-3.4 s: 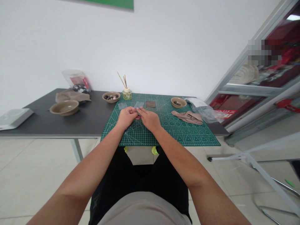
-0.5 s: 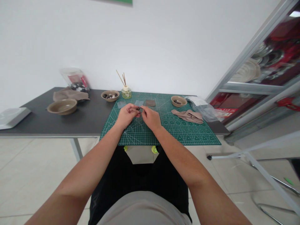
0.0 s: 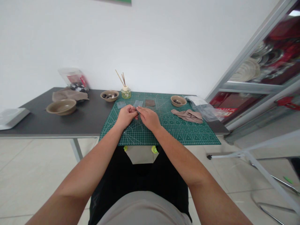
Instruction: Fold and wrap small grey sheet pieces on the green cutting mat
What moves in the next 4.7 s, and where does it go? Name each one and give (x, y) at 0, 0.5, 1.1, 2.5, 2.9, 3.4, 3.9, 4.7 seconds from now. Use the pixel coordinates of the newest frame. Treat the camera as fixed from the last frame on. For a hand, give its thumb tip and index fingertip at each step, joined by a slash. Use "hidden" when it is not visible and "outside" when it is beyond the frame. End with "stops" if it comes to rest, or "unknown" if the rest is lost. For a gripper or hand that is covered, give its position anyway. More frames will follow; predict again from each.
small grey sandpaper sheet: (138, 111) (139, 111) (139, 111) (139, 111) (144, 108) (142, 112) stops
right hand: (141, 113)/(135, 109) (142, 114)/(136, 108) (142, 114)/(137, 107) (141, 113)/(137, 106) (144, 109)/(141, 106) (142, 112)/(137, 110) (141, 110)/(139, 110) (140, 111)/(141, 110)

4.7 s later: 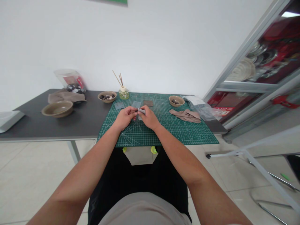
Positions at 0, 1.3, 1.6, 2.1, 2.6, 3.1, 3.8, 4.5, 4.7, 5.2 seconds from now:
right hand: (138, 112)/(139, 111) (139, 112)/(141, 113) (138, 112)/(140, 115) (138, 111)/(140, 114) (138, 112)/(141, 114) (138, 113)/(141, 114) (139, 111)/(141, 114) (143, 108)/(144, 110) (140, 110)/(143, 112) (138, 112)/(141, 114)

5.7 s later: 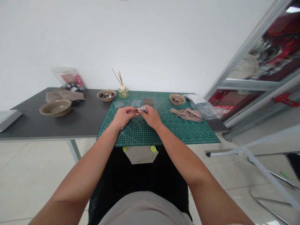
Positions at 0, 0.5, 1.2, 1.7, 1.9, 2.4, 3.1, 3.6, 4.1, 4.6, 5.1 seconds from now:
small grey sandpaper sheet: (142, 109) (142, 109) (142, 109) (141, 110) (141, 110) (141, 110) (140, 110) (145, 110) (141, 117) stops
small dark pebble: hidden hidden hidden hidden hidden hidden hidden (135, 109) (137, 108) (139, 110) (144, 108)
left hand: (140, 115)/(137, 110) (140, 115)/(137, 111) (140, 115)/(137, 111) (140, 115)/(138, 113) (140, 115)/(138, 112) (140, 115)/(137, 112) (139, 115)/(136, 112) (138, 111)/(136, 108) (137, 111)/(134, 109) (138, 112)/(137, 110) (139, 118)/(141, 115)

